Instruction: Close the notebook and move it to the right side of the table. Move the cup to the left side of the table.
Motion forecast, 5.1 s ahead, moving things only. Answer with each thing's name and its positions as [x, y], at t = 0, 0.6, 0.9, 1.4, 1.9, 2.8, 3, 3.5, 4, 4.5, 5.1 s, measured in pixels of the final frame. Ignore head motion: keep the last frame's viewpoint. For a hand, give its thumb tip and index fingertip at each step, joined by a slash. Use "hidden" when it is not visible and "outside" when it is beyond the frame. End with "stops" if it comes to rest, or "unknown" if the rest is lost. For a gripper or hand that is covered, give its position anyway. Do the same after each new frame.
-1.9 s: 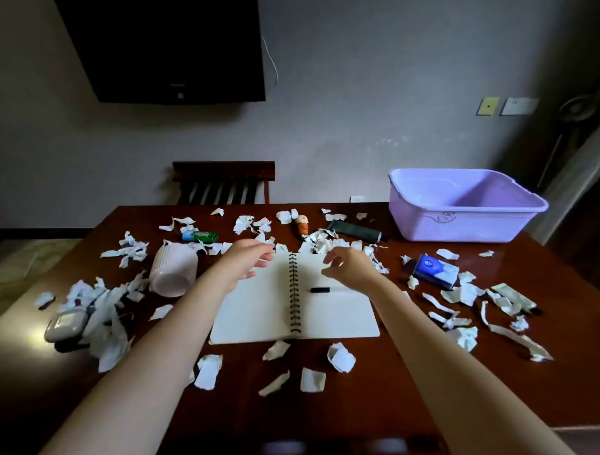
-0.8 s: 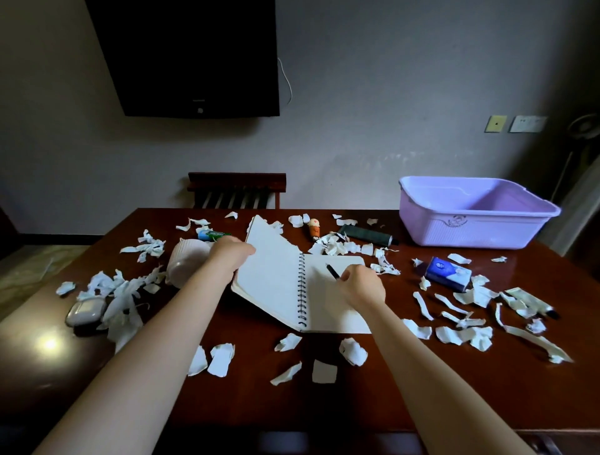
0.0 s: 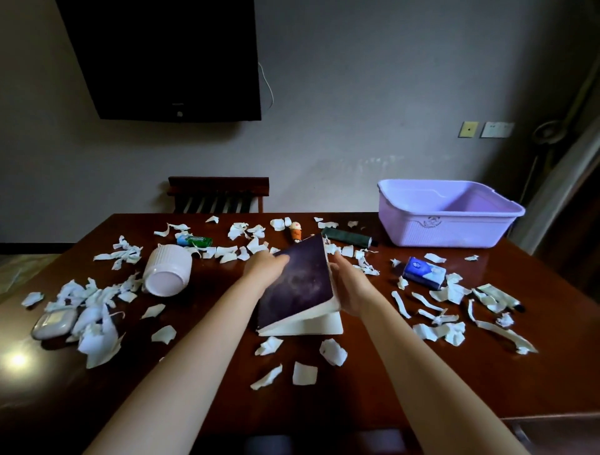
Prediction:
purple spiral notebook: [299, 285] [299, 286] [294, 282] [267, 271] [356, 262] [554, 304] [547, 323] [520, 324] [535, 311] [535, 311] hidden
pale pink ribbed cup: [168, 270] [168, 270] [168, 270] [168, 270] [168, 270] [168, 270] [168, 270] [168, 270] [168, 270] [168, 270] [176, 259]
left hand: [287, 255]/[285, 267] [290, 282]/[284, 284] [281, 283]/[268, 282] [246, 280]/[240, 276] [346, 272]/[340, 268] [544, 299]/[520, 293] [519, 313]/[515, 297] [506, 303]/[496, 293] [413, 268]/[411, 272] [231, 248]/[226, 242] [189, 265]/[146, 253]
right hand: [330, 251]/[312, 267] [328, 290]/[333, 292] [325, 279]/[328, 279] [294, 265]/[291, 276] [375, 255]/[390, 257] outside outside [579, 304]/[596, 297] [444, 278]/[439, 278] [271, 268]/[273, 264] [243, 290]/[253, 278]

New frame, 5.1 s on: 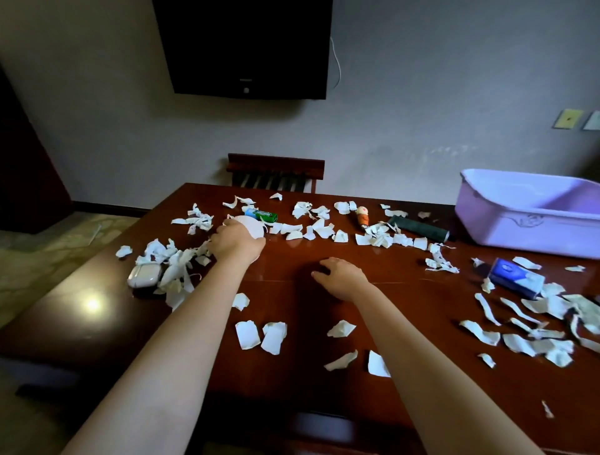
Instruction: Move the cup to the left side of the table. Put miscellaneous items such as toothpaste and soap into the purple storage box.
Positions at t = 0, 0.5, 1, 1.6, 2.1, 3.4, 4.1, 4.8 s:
pale pink ribbed cup: [246, 231] [223, 228] [82, 274] [78, 282] stops
green mint container with blue cap: [261, 215] [261, 215] [261, 215] [261, 215] [251, 212] [184, 203] [124, 199] [333, 191]
white rounded soap-like case: [144, 275] [144, 275] [144, 275] [144, 275] [144, 275] [144, 275] [142, 261] [384, 202]
left hand: [261, 238]/[222, 222] [228, 232]/[198, 215] [103, 271]/[63, 256] [100, 287]/[24, 260] [155, 255]/[156, 246] [173, 175]/[181, 184] [110, 167]/[114, 177] [340, 156]/[337, 167]
right hand: [312, 270]/[320, 259] [237, 213]/[233, 220] [90, 245]/[90, 266] [104, 263]/[103, 271] [231, 225]/[228, 227] [179, 215]/[184, 198] [136, 277]/[148, 250] [369, 206]/[387, 193]

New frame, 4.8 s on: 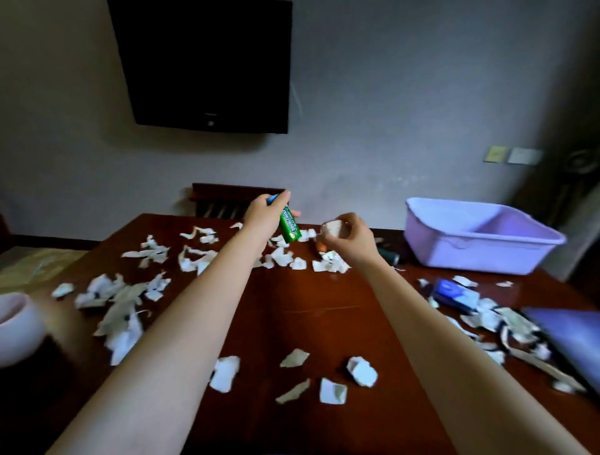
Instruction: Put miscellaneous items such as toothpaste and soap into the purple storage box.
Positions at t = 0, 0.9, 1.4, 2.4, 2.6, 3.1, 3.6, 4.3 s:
green mint container with blue cap: [286, 220] [426, 185] [433, 187] [443, 236] [437, 239] [444, 229] stops
white rounded soap-like case: [332, 230] [440, 206] [421, 231] stops
dark green tube: [388, 256] [388, 256] [388, 256] [388, 256] [388, 256] [388, 256] [388, 256] [372, 253]
left hand: [288, 189]/[287, 199] [428, 171]/[419, 181] [424, 175]/[423, 186] [426, 178]/[418, 184] [427, 182]/[422, 187] [413, 184]/[415, 186] [403, 239]/[398, 239] [384, 259]/[385, 259]
right hand: [318, 234]/[334, 222] [438, 207]/[436, 205] [415, 234]/[418, 234] [439, 243]/[445, 246] [437, 244]/[440, 247] [430, 208]/[430, 212] [448, 223]/[450, 229] [444, 293]/[451, 283]

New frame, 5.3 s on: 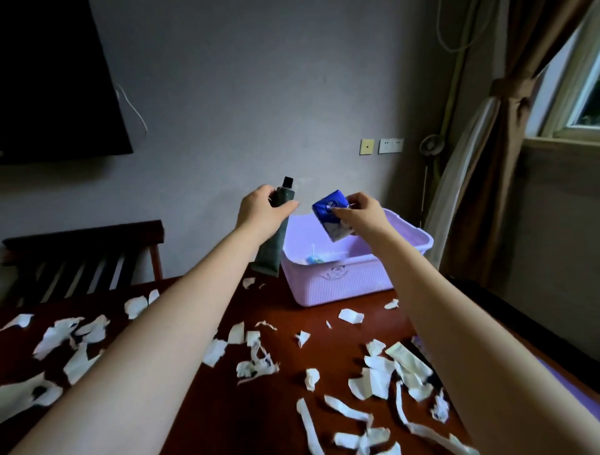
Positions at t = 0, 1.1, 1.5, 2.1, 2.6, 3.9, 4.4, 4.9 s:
dark green tube: [274, 230] [298, 229] [321, 231] [348, 259] [345, 253] stops
blue tissue pack: [334, 215] [331, 258] stops
small orange doll figure: [159, 316] [159, 316] [159, 316] [159, 316] hidden [160, 294] [61, 325] [101, 405]
left hand: [296, 199]/[280, 202] [299, 204]/[287, 214] [304, 203]/[291, 205] [308, 216]/[302, 218] [272, 217]/[271, 218] [8, 348]/[22, 343] [83, 366]/[85, 334] [126, 407]/[130, 376]
right hand: [332, 208]/[339, 204] [322, 221]/[313, 218] [320, 233]/[317, 231] [355, 257]/[353, 256] [307, 225]/[304, 226] [158, 309]/[164, 296] [38, 322]/[58, 309] [94, 376]/[103, 385]

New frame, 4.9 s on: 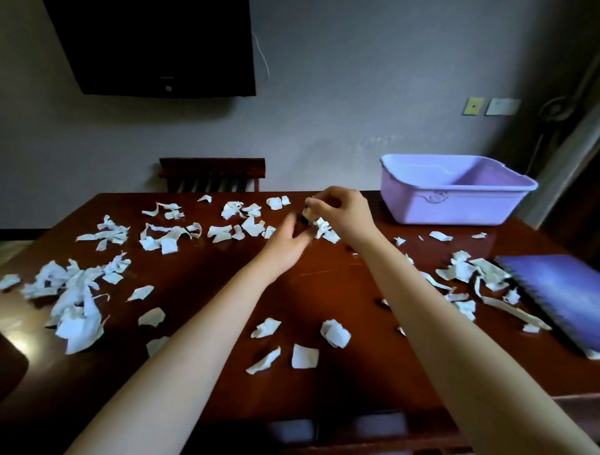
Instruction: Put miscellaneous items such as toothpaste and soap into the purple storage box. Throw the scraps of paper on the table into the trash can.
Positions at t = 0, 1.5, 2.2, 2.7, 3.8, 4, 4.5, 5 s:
small orange doll figure: [306, 219] [240, 242] [445, 156] [465, 161] [458, 194] stops
left hand: [318, 223]/[315, 212] [237, 264]/[227, 239] [389, 169]/[389, 165] [421, 157]/[413, 150] [416, 160]/[405, 155] [415, 161]/[405, 157] [419, 142]/[409, 146] [377, 149]/[369, 153]
right hand: [308, 199]/[309, 207] [248, 221]/[253, 220] [455, 144]/[452, 149] [464, 152]/[465, 155] [450, 193]/[456, 197] [447, 180]/[455, 187] [436, 156]/[437, 157] [419, 156]/[419, 160]

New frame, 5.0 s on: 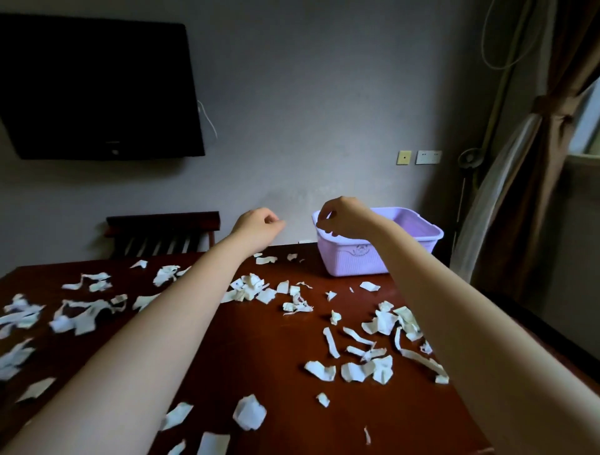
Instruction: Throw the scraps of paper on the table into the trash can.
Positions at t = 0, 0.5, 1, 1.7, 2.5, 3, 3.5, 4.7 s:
small cream tube with black cap: [409, 322] [409, 322] [405, 319] [399, 315] [396, 284] [386, 209] [382, 243] hidden
left hand: [282, 219]/[278, 222] [242, 265]/[242, 267] [271, 318]/[273, 319] [257, 343]/[252, 335] [321, 275]/[321, 280] [341, 226]/[335, 215] [341, 228]/[336, 222] [310, 323]/[309, 310]
right hand: [320, 223]/[320, 228] [331, 265]/[327, 268] [341, 302]/[337, 303] [401, 328]/[407, 315] [392, 275]/[395, 287] [385, 200]/[387, 210] [384, 248]/[378, 247] [347, 317]/[343, 314]

